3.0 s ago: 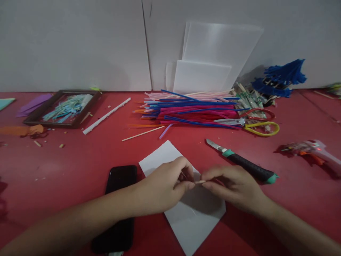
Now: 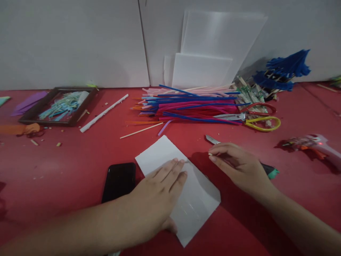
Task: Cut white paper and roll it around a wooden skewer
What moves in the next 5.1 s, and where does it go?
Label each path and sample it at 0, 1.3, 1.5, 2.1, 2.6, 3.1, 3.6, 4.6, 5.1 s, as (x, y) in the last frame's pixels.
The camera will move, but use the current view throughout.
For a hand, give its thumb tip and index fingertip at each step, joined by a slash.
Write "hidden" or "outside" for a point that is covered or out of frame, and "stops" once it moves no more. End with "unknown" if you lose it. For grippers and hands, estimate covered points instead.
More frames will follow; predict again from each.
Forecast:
short wooden skewer piece: (211, 154) (201, 181) (198, 178) (197, 182) (197, 182) (197, 182) (197, 181) (202, 181) (201, 181)
left hand: (170, 232)/(183, 175) (169, 211)/(184, 171) (182, 197)/(186, 184) (202, 215)/(202, 200) (200, 213)/(200, 199) (200, 213)/(200, 200) (202, 214)/(200, 200) (198, 209)/(200, 198) (197, 210)/(200, 199)
right hand: (210, 155)/(208, 156) (209, 181)/(202, 181) (209, 182)/(200, 181) (211, 183)/(200, 186) (208, 183)/(199, 185) (209, 183)/(201, 186) (210, 184)/(201, 186) (214, 176)/(210, 180) (209, 177)/(205, 182)

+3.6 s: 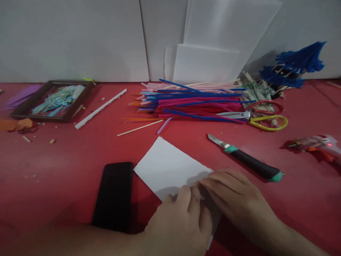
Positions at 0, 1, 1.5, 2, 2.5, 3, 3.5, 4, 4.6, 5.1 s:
black and green utility knife: (246, 159) (246, 159) (246, 159) (246, 159) (246, 159) (246, 159) (242, 159) (245, 172) (247, 178) (247, 179)
left hand: (203, 217)/(200, 202) (198, 212)/(200, 201) (197, 213)/(201, 201) (196, 212)/(200, 201) (197, 213)/(201, 201) (194, 209)/(200, 202) (195, 208)/(199, 201) (198, 211)/(200, 200) stops
right hand: (212, 187)/(202, 188) (216, 178)/(212, 182) (211, 179)/(206, 184) (210, 179)/(205, 184) (209, 178)/(205, 184) (223, 165)/(220, 168) (230, 154)/(222, 144) (238, 174)/(206, 172) (242, 182)/(206, 178) unknown

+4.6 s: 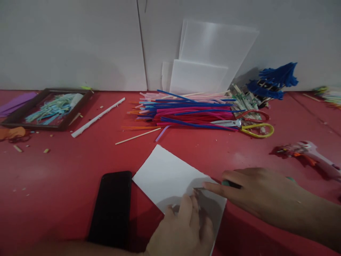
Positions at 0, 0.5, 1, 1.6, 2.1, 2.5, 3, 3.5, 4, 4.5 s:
white sheet with a rough edge: (180, 198) (180, 198) (180, 198) (180, 198) (180, 198) (180, 198) (180, 198) (180, 198) (184, 196) (195, 184)
short wooden skewer piece: hidden hidden hidden (201, 190) (201, 190) (201, 190) (200, 189) (200, 185) (208, 177) (224, 150)
black and green utility knife: (244, 185) (244, 185) (245, 186) (251, 187) (258, 187) (263, 188) (246, 163) (249, 167) stops
left hand: (199, 220)/(200, 210) (200, 221)/(201, 209) (200, 221)/(200, 213) (194, 222)/(200, 211) (193, 221)/(199, 212) (194, 222)/(200, 212) (199, 227)/(198, 206) (193, 233)/(196, 204) (164, 200)/(173, 156) (177, 170)/(178, 154)

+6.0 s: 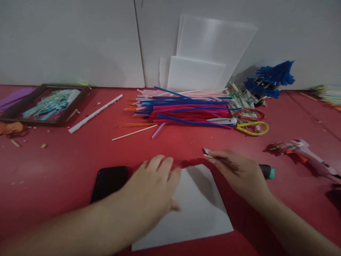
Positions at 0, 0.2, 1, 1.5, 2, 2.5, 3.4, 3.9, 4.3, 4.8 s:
short wooden skewer piece: (208, 156) (204, 163) (198, 185) (197, 183) stops
left hand: (176, 206)/(176, 172) (200, 255)/(200, 201) (209, 229)/(198, 208) (201, 219)/(200, 204) (202, 216)/(201, 200) stops
right hand: (212, 159)/(207, 155) (209, 161)/(204, 162) (209, 185)/(199, 185) (208, 183)/(197, 185) (208, 183)/(198, 186) (206, 182)/(198, 183) (209, 179)/(201, 181) stops

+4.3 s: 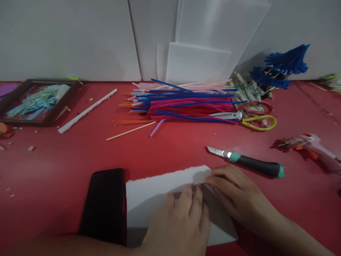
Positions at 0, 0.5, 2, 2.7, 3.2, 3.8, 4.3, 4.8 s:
black and green utility knife: (247, 161) (247, 161) (247, 161) (247, 161) (245, 164) (251, 178) (250, 176) (252, 176)
left hand: (205, 222)/(204, 201) (206, 222)/(205, 200) (207, 220)/(205, 198) (206, 220)/(205, 199) (205, 212)/(203, 198) (207, 213)/(202, 201) (207, 218)/(201, 203) (207, 216)/(200, 203)
right hand: (215, 183)/(206, 185) (215, 183)/(205, 184) (215, 179)/(206, 183) (216, 179)/(211, 182) (228, 163)/(220, 150) (240, 180)/(207, 180) (230, 181)/(207, 181) (229, 181)/(210, 183)

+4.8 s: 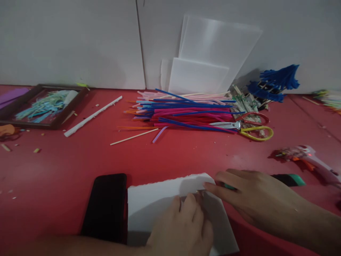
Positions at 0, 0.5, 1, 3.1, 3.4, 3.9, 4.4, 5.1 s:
white sheet with a rough edge: (180, 217) (180, 217) (180, 217) (180, 217) (180, 217) (180, 217) (181, 218) (197, 232)
short wooden skewer piece: hidden hidden hidden (205, 191) (204, 191) (199, 187) (218, 186) (200, 182)
black and green utility knife: (251, 185) (251, 185) (255, 185) (257, 177) (251, 174) (254, 177) stops
left hand: (209, 225)/(201, 211) (207, 226)/(201, 211) (209, 226)/(204, 209) (207, 226)/(203, 208) (204, 229)/(202, 212) (160, 241)/(183, 188) (166, 240)/(182, 187) (185, 242)/(192, 209)
right hand: (230, 190)/(211, 191) (233, 191)/(210, 191) (238, 191)/(212, 191) (241, 181)/(214, 176) (243, 175)/(217, 161) (211, 192)/(200, 186) (226, 186)/(216, 189) (208, 179)/(202, 182)

